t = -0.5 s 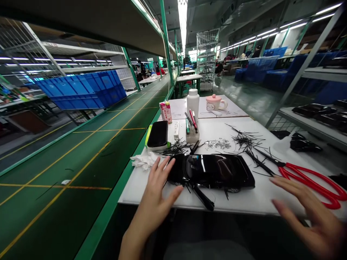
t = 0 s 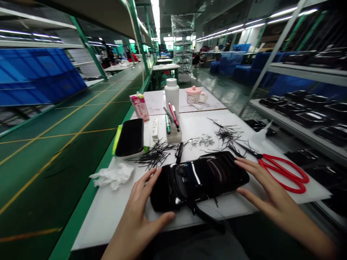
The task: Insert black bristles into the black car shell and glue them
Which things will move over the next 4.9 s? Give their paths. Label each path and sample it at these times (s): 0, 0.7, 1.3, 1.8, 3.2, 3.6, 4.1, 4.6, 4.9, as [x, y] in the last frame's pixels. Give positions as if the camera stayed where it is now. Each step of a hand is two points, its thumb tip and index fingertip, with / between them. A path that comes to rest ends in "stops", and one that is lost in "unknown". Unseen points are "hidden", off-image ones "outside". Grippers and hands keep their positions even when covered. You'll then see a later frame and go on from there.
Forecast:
black model car shell: [200, 181] [208, 180] [206, 182] [206, 181] [214, 173] [217, 173] [210, 175] [208, 174] [209, 173]
black tweezers: [236, 152] [255, 144] [285, 221] [282, 221] outside [246, 159] [241, 161] stops
left hand: [168, 204]/[159, 169] [178, 208]/[174, 166] [182, 211]/[176, 169] [180, 211]/[176, 171] [211, 185]/[216, 190] [209, 187]/[218, 189] [224, 195]/[222, 181] [225, 198]/[222, 186] [224, 195]/[225, 186]
right hand: [240, 187]/[235, 164] [261, 160]/[256, 150] [248, 207]/[242, 205] [243, 205]/[237, 204] [298, 153]/[290, 164] [233, 155]/[238, 155] [208, 139]/[209, 136] stops

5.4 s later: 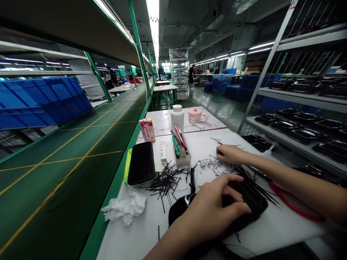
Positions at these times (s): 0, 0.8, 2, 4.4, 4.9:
left hand: [255, 211]/[245, 183] [248, 191]/[237, 173] [250, 195]/[227, 173] unknown
right hand: [214, 157]/[217, 156] [244, 180]/[250, 187] [233, 183]/[242, 186] [129, 166]/[137, 154] [127, 162]/[135, 149]

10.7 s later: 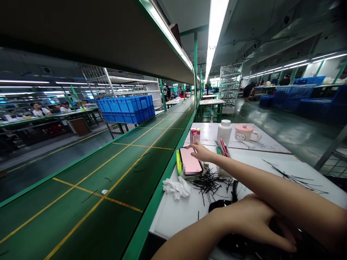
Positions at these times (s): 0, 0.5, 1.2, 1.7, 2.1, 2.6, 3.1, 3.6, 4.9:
black model car shell: [259, 235] [259, 235] [260, 236] [261, 237] [261, 235] [266, 226] [260, 226] stops
left hand: [294, 257]/[293, 244] outside/[292, 244] [301, 258]/[297, 244] [302, 258]/[300, 246] [300, 257]/[299, 246] outside/[306, 250] outside/[292, 250] outside/[298, 253] [293, 258]/[286, 250]
right hand: [187, 154]/[187, 149] [181, 156]/[179, 152] [184, 158]/[185, 157] [184, 159]/[186, 160] [187, 161]/[185, 157] [208, 165]/[203, 163] [214, 174]/[204, 165] [216, 168]/[207, 161] [196, 169]/[191, 160]

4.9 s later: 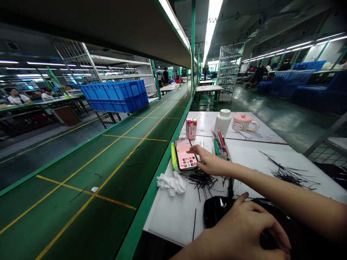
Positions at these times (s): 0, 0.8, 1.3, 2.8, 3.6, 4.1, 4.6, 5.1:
black model car shell: [255, 222] [257, 222] [259, 222] [257, 221] [267, 217] [263, 216] [262, 215] [259, 214]
small thin trim strip: hidden hidden hidden hidden hidden hidden [284, 243] [304, 250]
left hand: [288, 258]/[282, 250] outside/[281, 251] [298, 255]/[289, 249] [192, 144]/[185, 137] [289, 247]/[305, 240] [280, 235]/[288, 244] [276, 241]/[279, 242] [287, 240]/[304, 249]
right hand: [192, 164]/[186, 155] [189, 159]/[186, 152] [190, 166]/[186, 159] [302, 231]/[294, 234] outside outside/[311, 252] [290, 251]/[284, 246] [308, 257]/outside

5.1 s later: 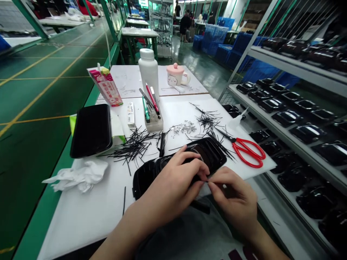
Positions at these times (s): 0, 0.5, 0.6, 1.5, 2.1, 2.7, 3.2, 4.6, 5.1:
small thin trim strip: [207, 181] [206, 183] [205, 185] [206, 182] [193, 186] [187, 187] [186, 188] hidden hidden
left hand: [198, 181]/[206, 183] [194, 177]/[200, 176] [194, 178]/[201, 177] [196, 175]/[203, 173] [175, 165]/[179, 153] [165, 159]/[169, 152] [168, 162]/[174, 159] [192, 182]/[188, 184] unknown
right hand: [209, 183]/[210, 188] [211, 186]/[213, 192] [209, 188]/[211, 194] [213, 186]/[208, 188] [201, 191]/[194, 190] [193, 193]/[188, 190] [192, 192]/[186, 192] [240, 151]/[235, 145] unknown

